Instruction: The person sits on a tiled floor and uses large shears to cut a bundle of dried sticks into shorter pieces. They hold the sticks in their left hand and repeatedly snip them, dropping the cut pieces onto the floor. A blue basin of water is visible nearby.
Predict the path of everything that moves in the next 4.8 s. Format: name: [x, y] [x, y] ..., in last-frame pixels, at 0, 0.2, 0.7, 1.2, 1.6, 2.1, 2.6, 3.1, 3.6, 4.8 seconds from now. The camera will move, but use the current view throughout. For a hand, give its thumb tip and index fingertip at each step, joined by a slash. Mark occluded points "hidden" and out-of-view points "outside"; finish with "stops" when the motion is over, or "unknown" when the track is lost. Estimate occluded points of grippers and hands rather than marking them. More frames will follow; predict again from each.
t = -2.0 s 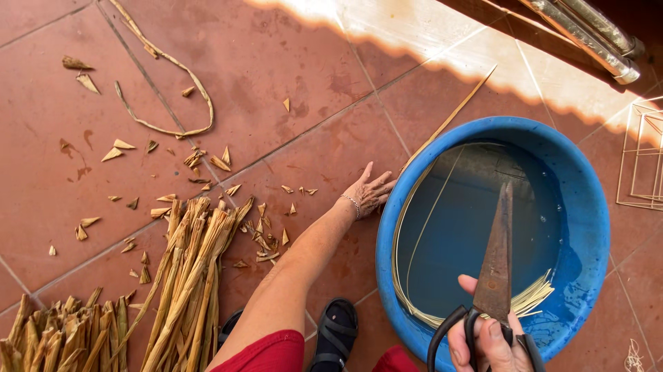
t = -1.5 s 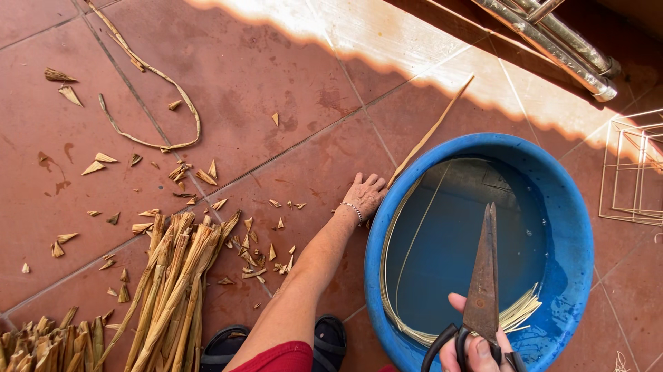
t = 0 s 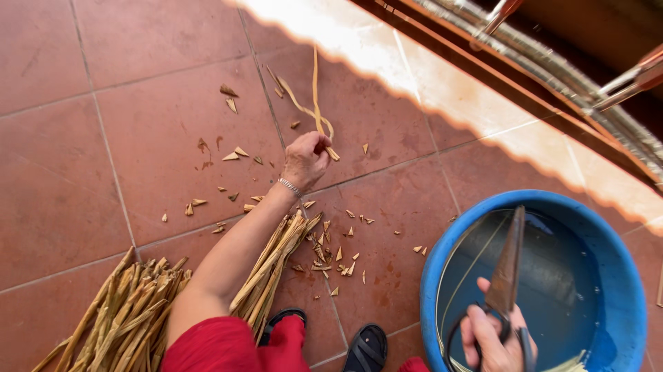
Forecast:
large black-handled shears: [499, 300] [476, 267] [427, 257] [364, 286] [357, 294] [386, 273] [375, 273] [379, 275] [426, 278] [425, 315]
straight dried stalk: [316, 103] [346, 158] [350, 234] [365, 157] [329, 152] [340, 182] [348, 204] hidden hidden hidden
long curved dried stalk: [300, 106] [330, 198] [332, 191] [333, 183] [315, 180] [306, 224] [308, 235] [290, 241] outside hidden
left hand: [327, 148]/[327, 143] [340, 168]/[339, 161] [326, 245]/[320, 242] [331, 151]/[338, 156] [313, 148]/[325, 142] [327, 198]/[331, 197] [339, 222]/[339, 216] [319, 201]/[322, 196] outside [267, 238]/[257, 221]
right hand: [476, 315]/[487, 289] [450, 272]/[468, 242] [377, 274]/[412, 235] [346, 313]/[354, 271] [348, 318]/[356, 279] [396, 301]/[376, 247] [381, 289]/[364, 256] [388, 296]/[375, 248] [446, 301]/[411, 255] [446, 359]/[415, 291]

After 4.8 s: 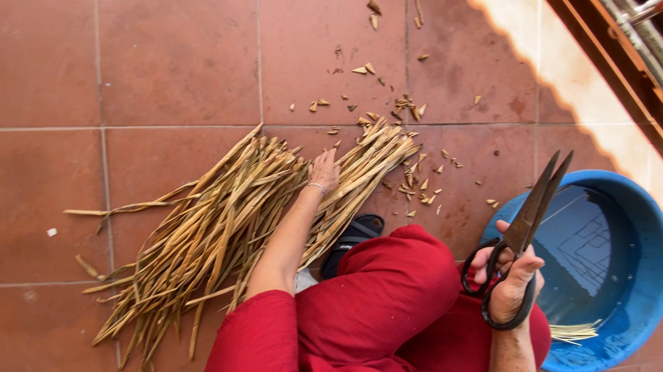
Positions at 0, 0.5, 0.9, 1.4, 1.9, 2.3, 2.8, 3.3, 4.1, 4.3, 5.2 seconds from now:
large black-handled shears: [517, 238] [508, 233] [469, 205] [473, 204] [475, 205] [471, 200] [469, 199] [494, 210] [510, 233] [512, 234] [459, 199]
bunch of dried stalks: hidden [344, 180] [382, 156] [411, 168] [411, 170] [406, 163] [408, 172] [401, 166] [351, 170] [353, 167] [393, 176]
left hand: [342, 161]/[338, 143] [354, 160]/[350, 157] [384, 158]/[385, 157] [402, 177]/[402, 178] [405, 182]/[406, 182] [401, 170]/[407, 157] [408, 181]/[413, 170] [398, 171]/[401, 156] [363, 168]/[359, 162] [363, 168]/[361, 160] [390, 191]/[392, 191]
right hand: [542, 263]/[500, 224] [534, 254]/[492, 217] [486, 215]/[460, 193] [491, 218]/[461, 190] [490, 215]/[456, 196] [487, 219]/[464, 185] [482, 214]/[461, 185] [511, 222]/[472, 197] [538, 250]/[488, 220] [537, 249]/[489, 221] [469, 207]/[449, 189]

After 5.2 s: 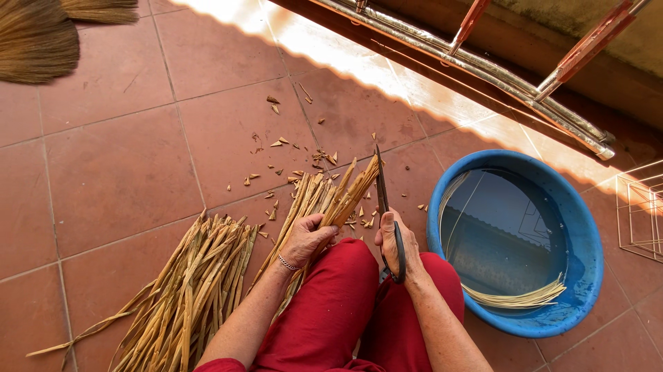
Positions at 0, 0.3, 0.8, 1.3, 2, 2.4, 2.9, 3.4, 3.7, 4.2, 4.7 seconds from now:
large black-handled shears: [385, 212] [382, 209] [410, 215] [418, 222] [416, 224] [388, 220] [379, 210] stops
bunch of dried stalks: [331, 215] [335, 216] [286, 222] [297, 232] [298, 230] [303, 217] [312, 218] [314, 217] [311, 215] [317, 216] [320, 219]
left hand: [334, 229]/[336, 229] [339, 231]/[341, 230] [297, 214]/[295, 219] [306, 230]/[298, 226] [303, 229]/[298, 224] [313, 220]/[315, 214] [319, 227]/[323, 223] [320, 229]/[326, 223] [318, 225]/[322, 219] [326, 229]/[328, 223] [330, 230]/[332, 223]
right hand: [389, 213]/[380, 208] [388, 212]/[374, 216] [424, 213]/[398, 214] [435, 223]/[403, 223] [428, 220]/[404, 223] [389, 216]/[380, 221] [383, 210]/[372, 209] [382, 209]/[372, 214] [385, 211]/[372, 200] [380, 212]/[373, 200] [381, 210]/[368, 214]

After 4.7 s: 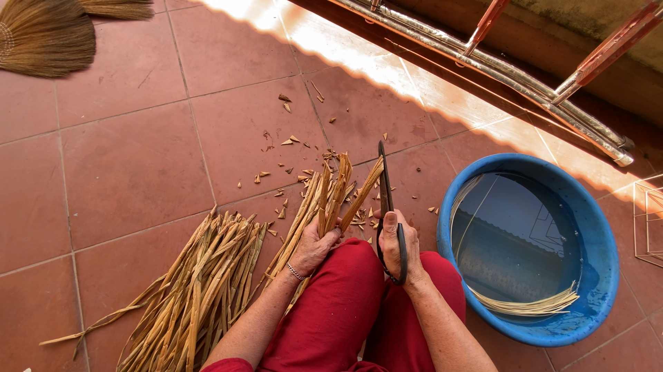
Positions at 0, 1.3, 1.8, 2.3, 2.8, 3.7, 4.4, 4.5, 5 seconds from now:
large black-handled shears: [387, 210] [381, 211] [381, 209] [402, 206] [426, 218] [408, 220] [374, 212] stops
bunch of dried stalks: [328, 219] [317, 217] [320, 219] [310, 222] [286, 230] [298, 220] stops
left hand: [338, 230]/[340, 223] [328, 225]/[329, 218] [330, 227]/[331, 222] [320, 234]/[320, 226] [301, 219]/[292, 218] [315, 219]/[310, 212] [312, 221]/[312, 215] stops
right hand: [392, 212]/[378, 215] [389, 215]/[370, 211] [390, 214]/[371, 207] [415, 207]/[387, 208] [447, 218]/[411, 217] [416, 219]/[397, 222] [381, 207]/[371, 221] stops

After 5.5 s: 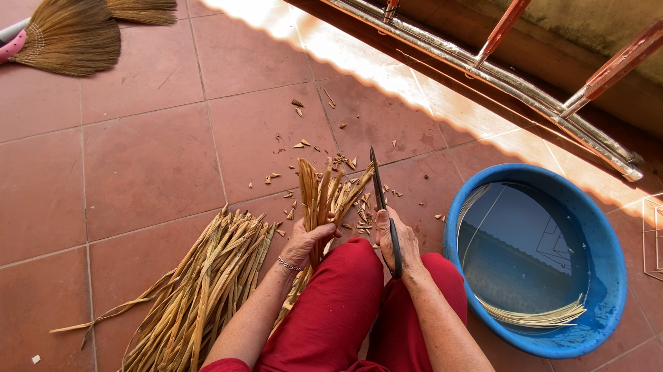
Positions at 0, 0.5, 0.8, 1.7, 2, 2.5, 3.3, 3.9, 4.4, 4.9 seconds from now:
large black-handled shears: [382, 210] [381, 209] [388, 208] [371, 214] [389, 208] [397, 194] [407, 190] [393, 178] [391, 170] [409, 171]
bunch of dried stalks: [318, 215] [323, 217] [326, 216] [321, 217] [315, 217] [328, 222] [329, 211] [332, 199] [277, 171] outside
left hand: [331, 226]/[332, 217] [334, 224]/[332, 219] [335, 225]/[333, 221] [331, 220]/[333, 218] [326, 216]/[329, 213] [348, 234]/[350, 220] [343, 223]/[345, 205] [348, 210]/[349, 197] [298, 172]/[302, 173] outside
right hand: [384, 211]/[378, 213] [385, 209]/[376, 209] [390, 206]/[377, 209] [373, 216]/[367, 214] [392, 208]/[377, 211] [368, 211]/[384, 190] [379, 201]/[390, 179] [365, 191]/[370, 177] [370, 181]/[379, 165] [388, 181]/[398, 167]

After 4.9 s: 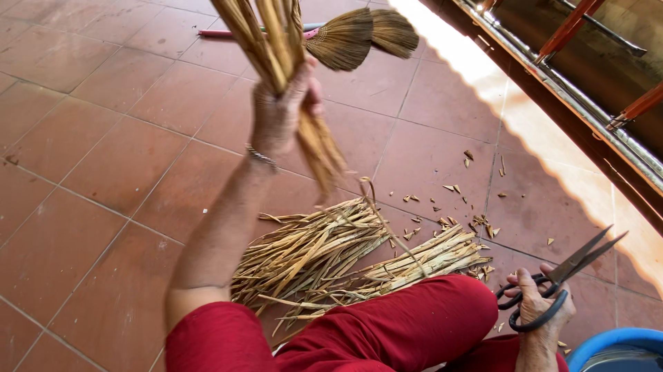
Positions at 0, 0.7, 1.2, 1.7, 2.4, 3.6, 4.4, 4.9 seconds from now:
large black-handled shears: [554, 279] [603, 345] [618, 365] [605, 351] [587, 348] [503, 277] [503, 276] [558, 313]
bunch of dried stalks: [288, 83] [293, 225] [301, 246] hidden hidden hidden hidden hidden
bunch of dried stalks: hidden hidden hidden [342, 268] [349, 268] [430, 233] [434, 235] [368, 180]
left hand: [309, 71]/[316, 73] [316, 218]/[316, 209] [325, 242]/[327, 239] [370, 272]/[372, 269] [372, 277]/[378, 265] [447, 239]/[442, 244] [450, 245]/[445, 249] [388, 192]/[389, 181]
right hand: [522, 272]/[541, 268] [564, 333]/[585, 329] [581, 353]/[603, 351] [567, 338]/[588, 335] [557, 337]/[571, 331] [513, 287]/[493, 267] [507, 284]/[489, 269] [586, 321]/[539, 298]

